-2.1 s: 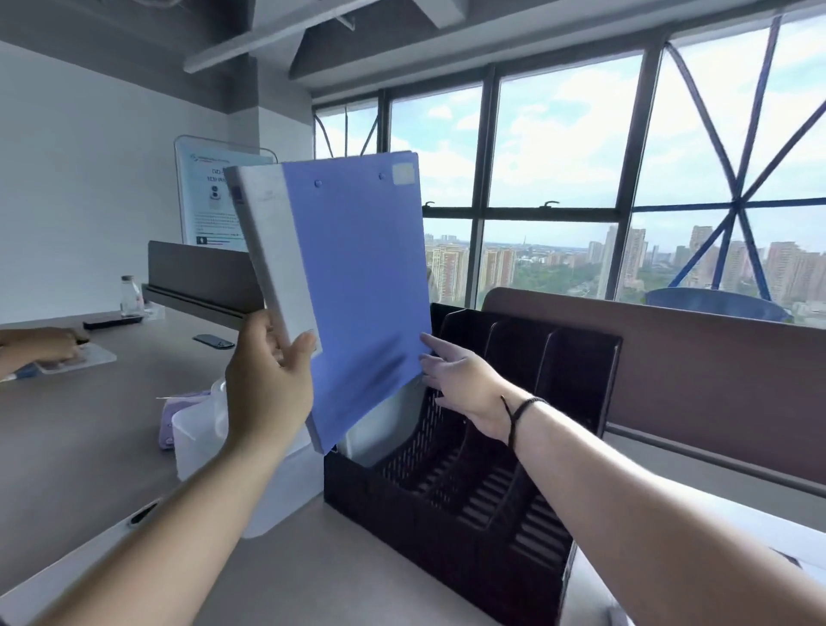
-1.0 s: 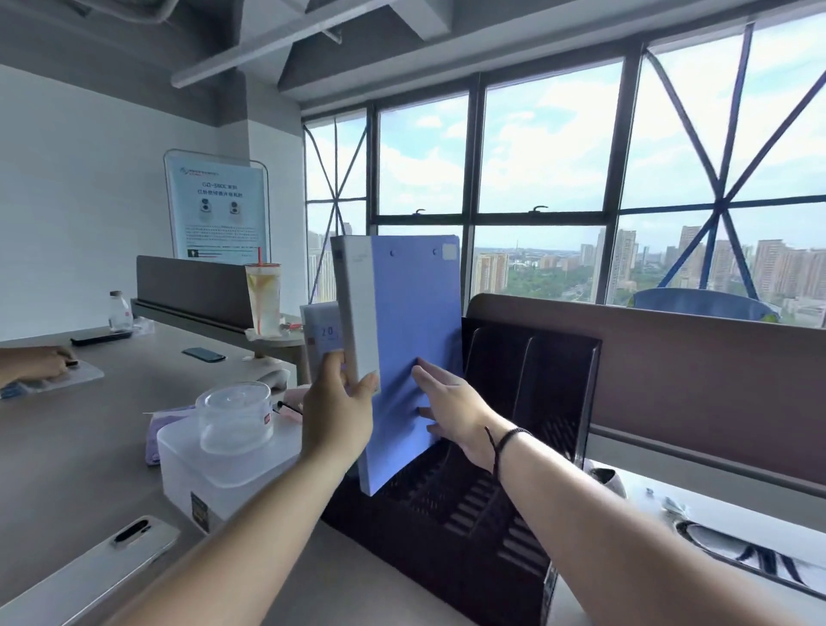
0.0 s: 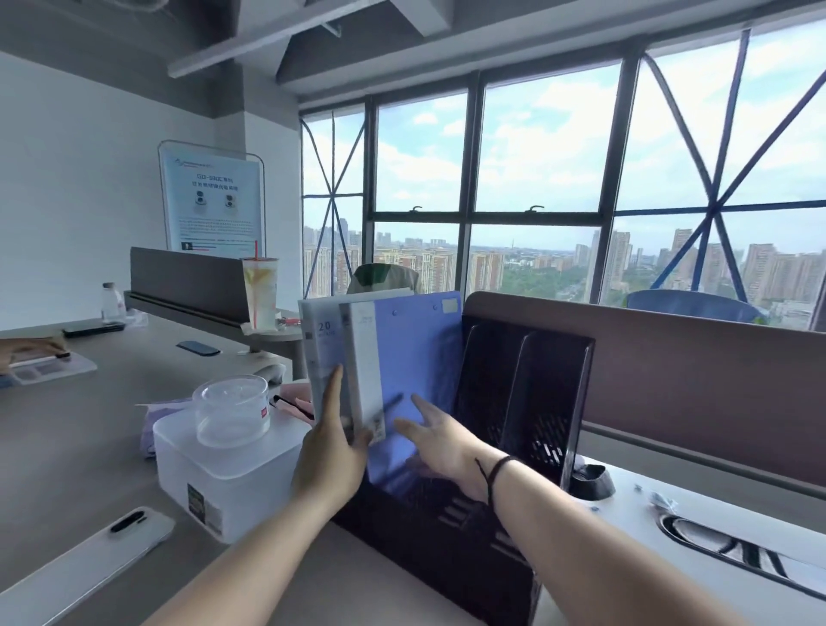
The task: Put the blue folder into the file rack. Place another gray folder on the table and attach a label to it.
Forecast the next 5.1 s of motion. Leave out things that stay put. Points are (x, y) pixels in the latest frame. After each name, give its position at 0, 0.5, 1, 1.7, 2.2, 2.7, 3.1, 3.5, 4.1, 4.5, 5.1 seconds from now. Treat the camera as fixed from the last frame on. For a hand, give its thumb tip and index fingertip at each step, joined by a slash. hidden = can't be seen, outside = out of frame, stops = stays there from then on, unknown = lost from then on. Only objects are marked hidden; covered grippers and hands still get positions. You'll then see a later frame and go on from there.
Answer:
left hand: (371, 425)/(337, 363) (542, 567)/(528, 468) outside outside outside outside outside outside outside outside outside
right hand: (393, 419)/(413, 391) (611, 564)/(594, 493) outside outside outside outside outside outside outside outside outside

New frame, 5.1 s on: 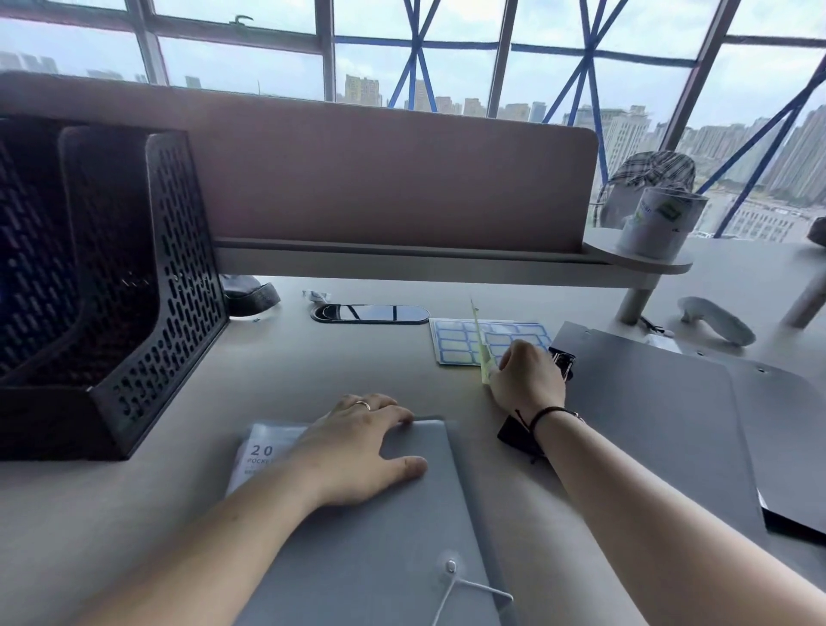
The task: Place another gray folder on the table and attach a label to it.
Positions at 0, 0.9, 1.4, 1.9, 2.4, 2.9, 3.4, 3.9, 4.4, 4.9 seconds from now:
small blue-bordered white label: (494, 365) (499, 367) (444, 392) (414, 410) (414, 417) (416, 433) stops
left hand: (427, 458)/(416, 404) (484, 410)/(462, 372) (402, 438)/(397, 422) (432, 420)/(398, 412) (401, 409)/(410, 415) (407, 419)/(403, 414) (406, 425)/(410, 427) (406, 425)/(409, 428) (397, 434)/(407, 421) (423, 499)/(398, 416)
right hand: (503, 367)/(503, 370) (504, 363)/(509, 370) (437, 383)/(452, 396) (414, 400)/(422, 414) (429, 410)/(439, 405) (433, 426)/(443, 404) (437, 435)/(444, 410) (435, 432)/(442, 409) (433, 427)/(440, 414) (406, 472)/(397, 421)

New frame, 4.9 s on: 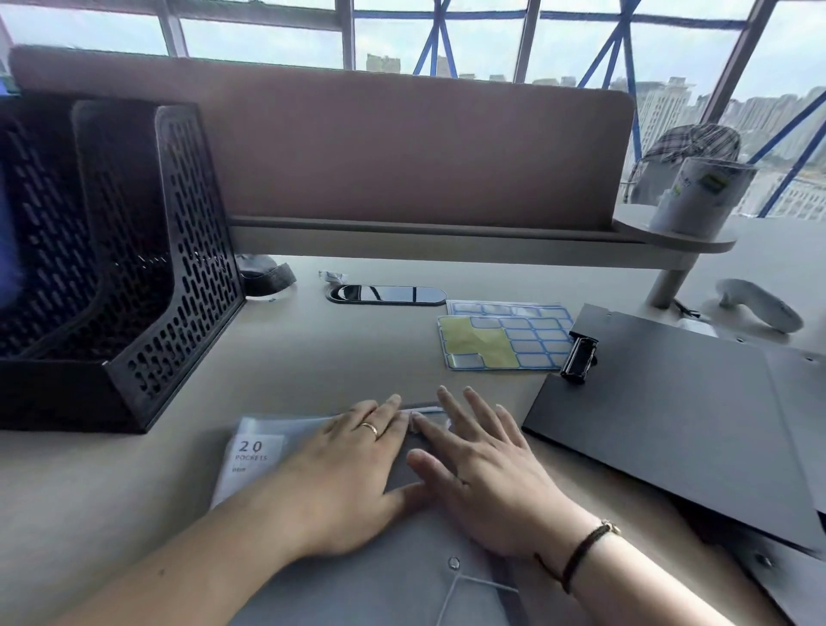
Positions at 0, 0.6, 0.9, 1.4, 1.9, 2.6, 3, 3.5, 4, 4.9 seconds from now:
translucent gray folder: (365, 523) (365, 523) (365, 523) (365, 523) (365, 523) (365, 523) (365, 523) (365, 523) (365, 523) (343, 606)
left hand: (434, 482)/(411, 398) (437, 483)/(415, 397) (446, 487)/(414, 394) (441, 479)/(427, 408) (439, 468)/(429, 414) (439, 474)/(419, 393) (436, 476)/(413, 390) (431, 474)/(422, 403) (318, 489)/(290, 389) (235, 585)/(251, 551)
right hand: (416, 454)/(410, 403) (430, 459)/(447, 395) (412, 455)/(412, 397) (425, 466)/(421, 401) (442, 450)/(443, 399) (418, 456)/(423, 396) (436, 449)/(448, 393) (438, 466)/(430, 412) (442, 461)/(454, 415) outside/(318, 515)

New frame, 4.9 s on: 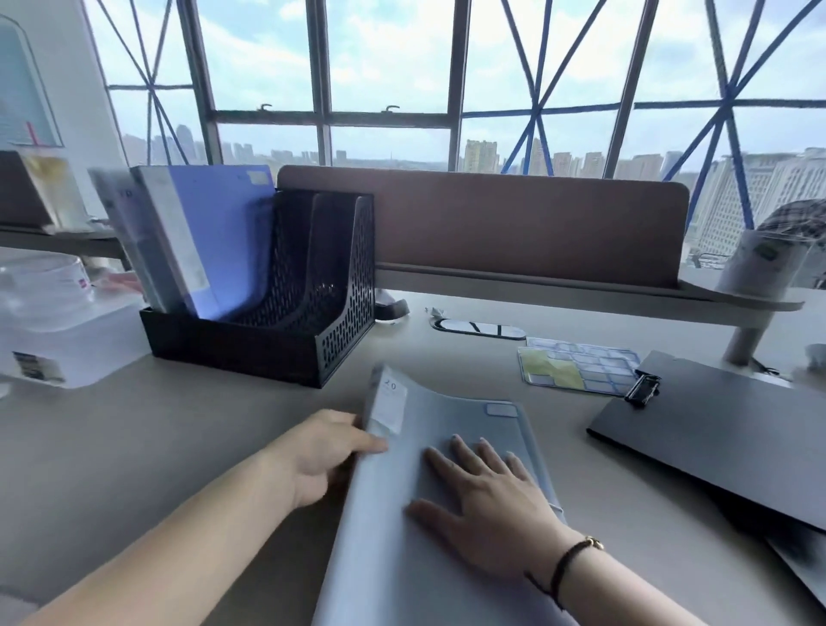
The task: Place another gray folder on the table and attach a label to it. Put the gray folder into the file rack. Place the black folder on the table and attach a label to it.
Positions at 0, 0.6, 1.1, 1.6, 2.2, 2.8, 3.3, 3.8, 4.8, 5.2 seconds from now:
translucent gray folder: (439, 503) (327, 385) (151, 215) (154, 184) (227, 229) (223, 251) (231, 242) stops
black folder with clip: (736, 432) (736, 432) (736, 432) (736, 432) (736, 432) (736, 432) (736, 432) (736, 432) (740, 425) (748, 470)
left hand: (384, 457)/(390, 446) (255, 365)/(249, 320) (90, 222)/(46, 169) (116, 182)/(82, 140) (194, 229)/(177, 204) (179, 249)/(138, 209) (271, 270)/(260, 241) (537, 358)/(534, 325) (713, 473)/(729, 448) (715, 500)/(719, 450)
right hand: (411, 502)/(429, 439) (351, 434)/(354, 363) (153, 285)/(167, 218) (147, 226)/(168, 188) (200, 256)/(236, 231) (202, 297)/(231, 274) (288, 304)/(303, 259) (561, 388)/(573, 325) (825, 445)/outside outside

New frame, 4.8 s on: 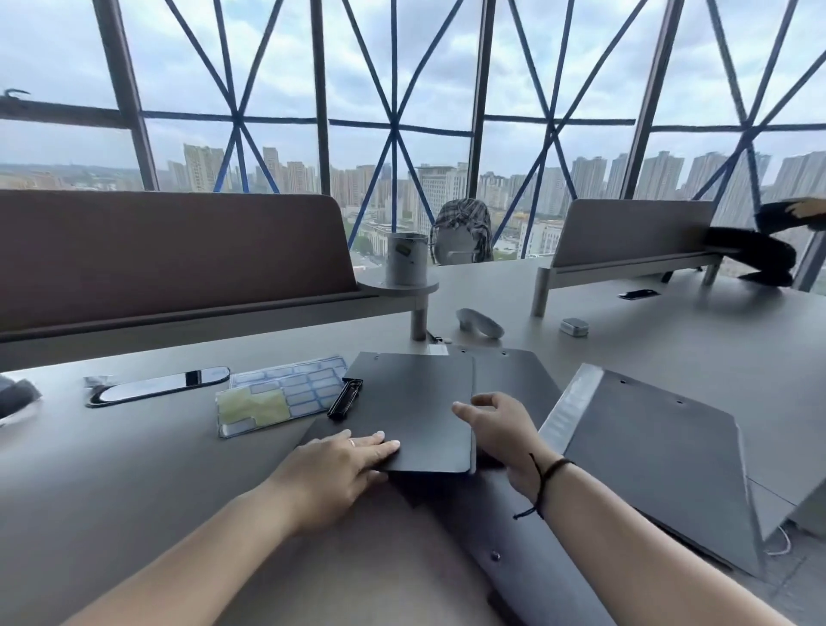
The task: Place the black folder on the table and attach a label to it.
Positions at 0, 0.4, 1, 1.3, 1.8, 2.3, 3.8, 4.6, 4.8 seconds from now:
black folder with clip: (403, 410) (409, 453) (320, 534) (182, 619) outside outside (158, 580) stops
small blue-bordered white label: (237, 427) (237, 427) (237, 427) (237, 427) (237, 427) (237, 427) (226, 429) (233, 415) (244, 407)
left hand: (387, 469)/(400, 434) (374, 510)/(381, 450) (257, 471)/(241, 420) (87, 560)/(69, 499) (31, 593)/(10, 564) (132, 534)/(133, 494) (193, 466)/(194, 436) stops
right hand: (451, 405)/(468, 403) (466, 423)/(491, 377) (388, 475)/(388, 423) (223, 539)/(269, 459) (118, 603)/(207, 524) (167, 536)/(225, 505) (248, 415)/(251, 425) (247, 407)/(247, 408) (251, 400)/(245, 408)

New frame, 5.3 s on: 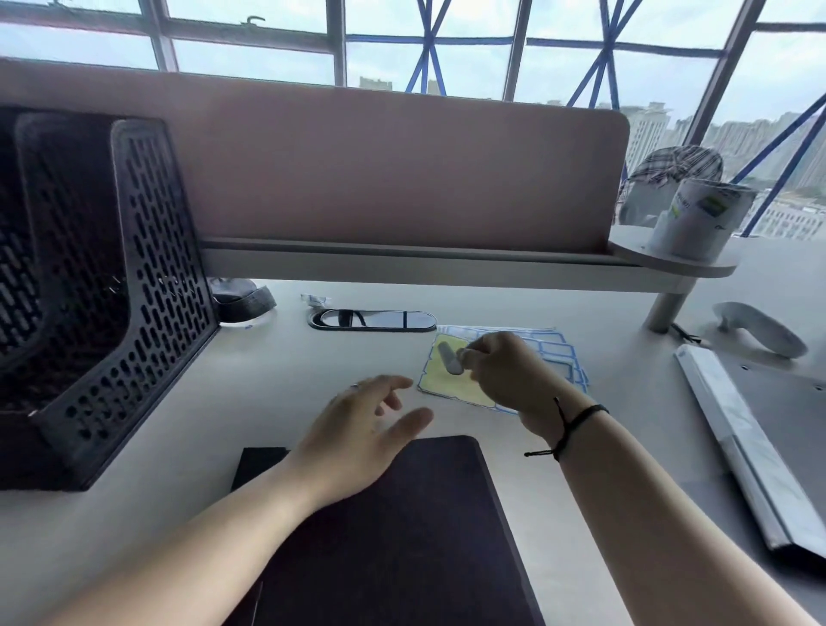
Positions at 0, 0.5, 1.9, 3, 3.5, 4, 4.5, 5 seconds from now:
small blue-bordered white label: (450, 359) (455, 438) (455, 450) stops
left hand: (430, 410)/(417, 381) (440, 429)/(438, 424) (451, 458)/(446, 444) (444, 460)/(441, 461) (445, 462)/(443, 465) (445, 464)/(434, 469) (446, 459)/(435, 468) (441, 445)/(419, 401)
right hand: (460, 358)/(466, 371) (457, 429)/(466, 447) (458, 448)/(475, 426) (458, 448)/(480, 427) (458, 448)/(481, 423) (461, 447)/(481, 426) (469, 444)/(494, 426) (447, 427)/(488, 414)

